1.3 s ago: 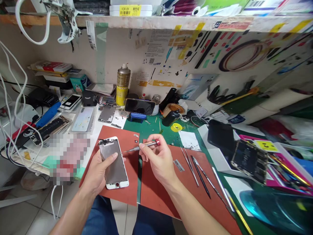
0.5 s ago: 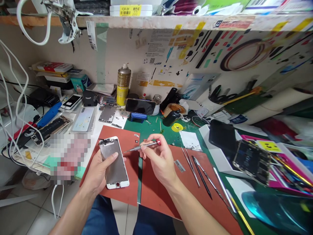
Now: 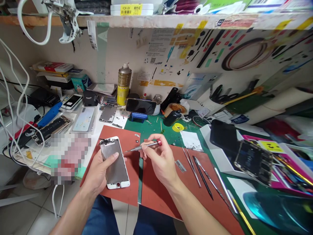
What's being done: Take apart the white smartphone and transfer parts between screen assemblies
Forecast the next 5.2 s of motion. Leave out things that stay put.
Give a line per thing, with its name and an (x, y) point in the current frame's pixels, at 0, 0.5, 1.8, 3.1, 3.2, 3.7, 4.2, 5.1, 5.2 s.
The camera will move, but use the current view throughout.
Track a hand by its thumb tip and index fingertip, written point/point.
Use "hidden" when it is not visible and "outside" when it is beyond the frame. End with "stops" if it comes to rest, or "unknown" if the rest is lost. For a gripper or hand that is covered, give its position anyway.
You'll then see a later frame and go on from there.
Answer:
white phone screen assembly: (115, 163) (115, 163) (121, 149) (122, 145) (118, 145) (113, 148) stops
silver screwdriver with red cap: (143, 147) (143, 147) (151, 142) (157, 138) (154, 138) (148, 143) (145, 146) stops
left hand: (120, 152)/(116, 149) (120, 152)/(116, 149) (126, 139)/(123, 135) (127, 136)/(124, 132) (123, 136)/(120, 132) (119, 147)/(110, 135) (119, 148)/(111, 137) stops
right hand: (142, 143)/(149, 142) (141, 143)/(148, 143) (150, 137)/(156, 136) (157, 134)/(162, 134) (156, 133)/(162, 134) (147, 137)/(152, 137) (144, 140)/(150, 140) (141, 142)/(148, 143) (141, 141)/(148, 144)

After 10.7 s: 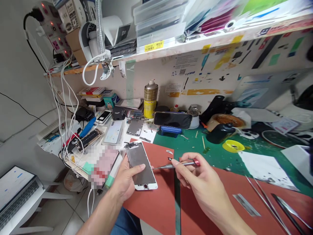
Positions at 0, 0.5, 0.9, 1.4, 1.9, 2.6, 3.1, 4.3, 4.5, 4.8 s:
white phone screen assembly: (141, 166) (141, 166) (141, 166) (141, 166) (141, 166) (141, 166) (141, 167) (143, 163) (151, 162) (158, 160)
silver screwdriver with red cap: (177, 165) (177, 166) (177, 166) (177, 165) (177, 166) (177, 166) (177, 167) (186, 161) (189, 159) (189, 159)
left hand: (148, 164)/(140, 153) (147, 165)/(140, 154) (147, 165)/(139, 153) (147, 165)/(140, 154) (147, 165)/(140, 154) (147, 166)/(140, 153) (147, 166)/(140, 155) (148, 159)/(143, 149) (157, 160)/(151, 150) (165, 157)/(159, 147)
right hand: (174, 159)/(182, 162) (174, 158)/(182, 161) (175, 158)/(182, 162) (175, 158)/(182, 162) (174, 158)/(181, 161) (173, 159)/(182, 161) (174, 160)/(182, 162) (183, 154)/(191, 156) (188, 156)/(193, 156) (188, 156)/(192, 154)

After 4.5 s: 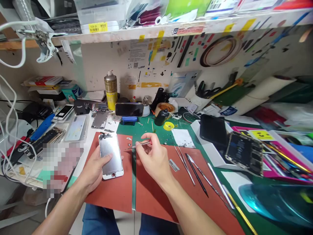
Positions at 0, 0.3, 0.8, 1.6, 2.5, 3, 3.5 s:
white phone screen assembly: (111, 155) (117, 152) (118, 151) (116, 152) (102, 149) stops
silver screwdriver with red cap: (138, 146) (138, 145) (145, 143) (144, 144) (135, 153) stops
left hand: (115, 152)/(112, 144) (121, 147)/(119, 139) (122, 147)/(119, 139) (117, 152)/(112, 142) (114, 160)/(99, 142) stops
right hand: (137, 143)/(141, 142) (138, 143)/(141, 141) (144, 141)/(148, 138) (142, 140)/(146, 138) (134, 148)/(140, 146) stops

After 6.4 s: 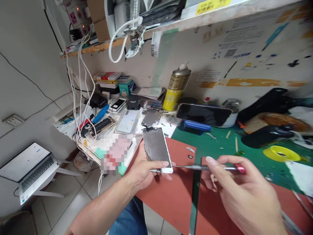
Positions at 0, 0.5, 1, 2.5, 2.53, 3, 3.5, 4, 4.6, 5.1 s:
white phone screen assembly: (157, 149) (157, 148) (157, 148) (158, 145) (158, 145) (158, 145) (178, 150) (180, 148) (178, 146) (164, 134)
silver screwdriver with red cap: (209, 168) (210, 166) (210, 166) (213, 162) (215, 163) (219, 163) (232, 161) (234, 160) (244, 160) (287, 160)
left hand: (172, 166)/(154, 141) (173, 162)/(153, 138) (173, 162)/(154, 139) (173, 158)/(155, 137) (173, 158)/(155, 137) (173, 156)/(156, 137) (190, 154)/(174, 137) (193, 152)/(176, 135) (189, 151)/(175, 137) (169, 148)/(157, 127)
right hand: (204, 161)/(215, 165) (207, 159)/(217, 163) (205, 158)/(216, 162) (213, 155)/(222, 161) (213, 155)/(222, 161) (220, 152)/(228, 158) (231, 155)/(242, 156) (231, 156)/(240, 155) (247, 155)/(260, 156) (298, 158)/outside

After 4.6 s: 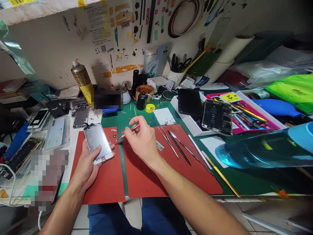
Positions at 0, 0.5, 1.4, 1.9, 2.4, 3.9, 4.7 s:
white phone screen assembly: (98, 143) (84, 140) (95, 157) (87, 152) (86, 152) stops
silver screwdriver with red cap: (127, 133) (139, 124) (132, 133) (122, 142) (118, 145) (114, 148) (112, 148)
left hand: (104, 144)/(96, 135) (89, 151)/(78, 136) (90, 155)/(89, 148) (95, 161)/(81, 143) (96, 159)/(83, 142) (95, 158)/(83, 145) (94, 159)/(82, 146)
right hand: (128, 129)/(131, 127) (141, 121)/(146, 119) (125, 129)/(135, 126) (116, 136)/(125, 133) (112, 138)/(120, 137) (108, 144)/(119, 144) (106, 145)/(117, 145)

